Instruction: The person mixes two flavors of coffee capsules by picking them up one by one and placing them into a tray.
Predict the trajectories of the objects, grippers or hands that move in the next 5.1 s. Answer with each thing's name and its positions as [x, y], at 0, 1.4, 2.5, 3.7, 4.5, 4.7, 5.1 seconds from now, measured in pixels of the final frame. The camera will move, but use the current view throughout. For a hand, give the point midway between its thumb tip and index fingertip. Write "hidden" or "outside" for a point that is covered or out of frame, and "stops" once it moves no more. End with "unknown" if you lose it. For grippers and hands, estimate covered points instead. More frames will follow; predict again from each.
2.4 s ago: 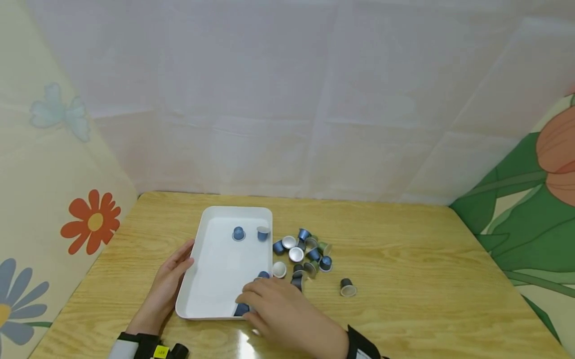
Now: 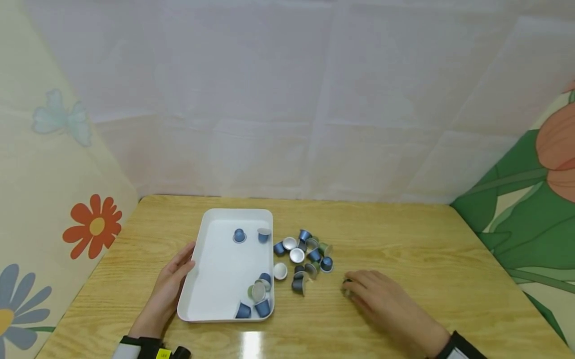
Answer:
dark gray coffee capsule: [347, 289] [343, 286] [292, 267] [251, 268] [260, 262] stops
right hand: [359, 294] [351, 289] [298, 269] [258, 267] [262, 259] [271, 250] [294, 237]

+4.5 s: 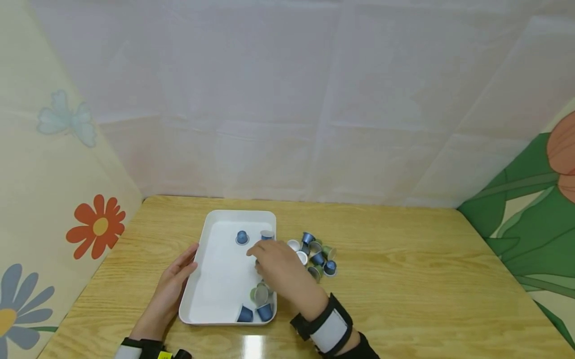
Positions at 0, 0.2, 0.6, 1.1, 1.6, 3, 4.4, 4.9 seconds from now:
light green coffee capsule: [329, 252] [329, 252] [328, 251] [326, 249] [325, 247] [316, 241] hidden hidden
right hand: [264, 261] [274, 252] [298, 239] [321, 240] [334, 248] [326, 245] [273, 280] [256, 302]

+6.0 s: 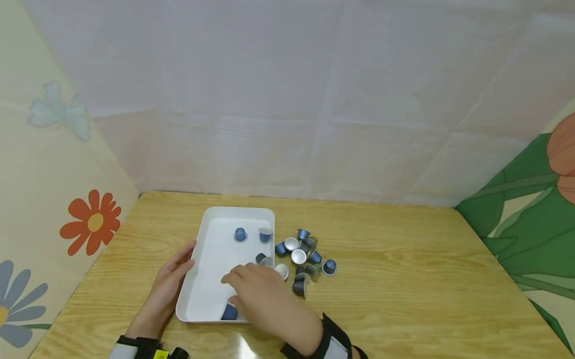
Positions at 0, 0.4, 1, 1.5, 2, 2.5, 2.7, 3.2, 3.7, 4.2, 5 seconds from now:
blue coffee capsule: [330, 267] [330, 267] [330, 267] [330, 267] [330, 267] [329, 267] [329, 266] [330, 265] [330, 265] [329, 265] [324, 251]
right hand: [237, 294] [239, 296] [290, 284] [323, 270] [338, 271] [343, 270] [343, 267] [340, 267] [341, 266] [342, 267] [334, 255]

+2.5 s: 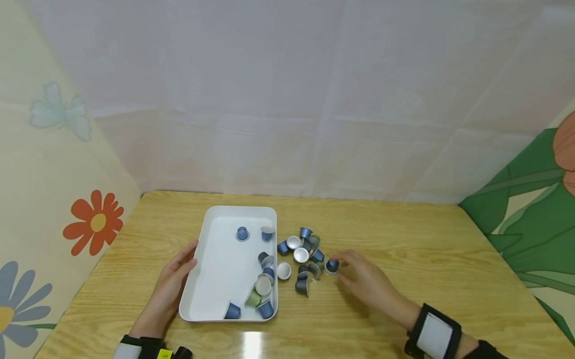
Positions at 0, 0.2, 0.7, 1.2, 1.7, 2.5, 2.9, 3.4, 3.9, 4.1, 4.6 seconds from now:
blue coffee capsule: [332, 265] [331, 265] [332, 264] [332, 264] [332, 264] [326, 249] [301, 246] [266, 255] [252, 263] stops
right hand: [345, 268] [346, 266] [343, 265] [344, 265] [345, 266] [336, 254] [310, 250] [277, 257] [264, 266] stops

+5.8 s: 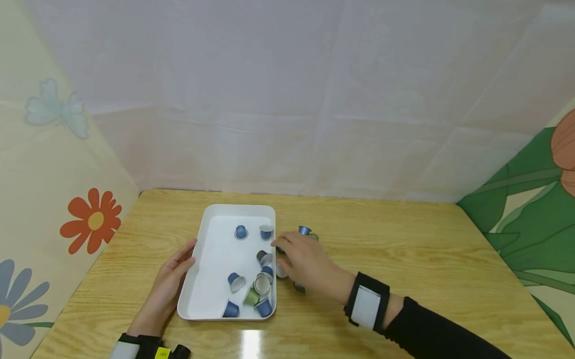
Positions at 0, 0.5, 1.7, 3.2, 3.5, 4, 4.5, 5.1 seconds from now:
blue coffee capsule: hidden hidden [314, 259] [298, 253] [282, 251] [259, 260] [247, 277] [238, 290]
right hand: [286, 254] [311, 252] [322, 261] [307, 254] [291, 254] [270, 262] [258, 279] [247, 286]

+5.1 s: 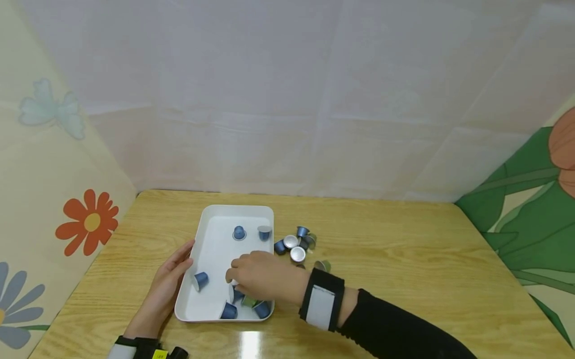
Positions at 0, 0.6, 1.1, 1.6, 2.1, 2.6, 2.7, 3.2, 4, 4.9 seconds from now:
olive green coffee capsule: [323, 266] [323, 266] [323, 266] [323, 266] [323, 266] [323, 266] [323, 266] [321, 268] [331, 264] [298, 251]
right hand: [246, 288] [248, 284] [257, 280] [279, 267] [313, 260] [330, 263] [330, 264] [334, 269] [344, 268] [313, 256]

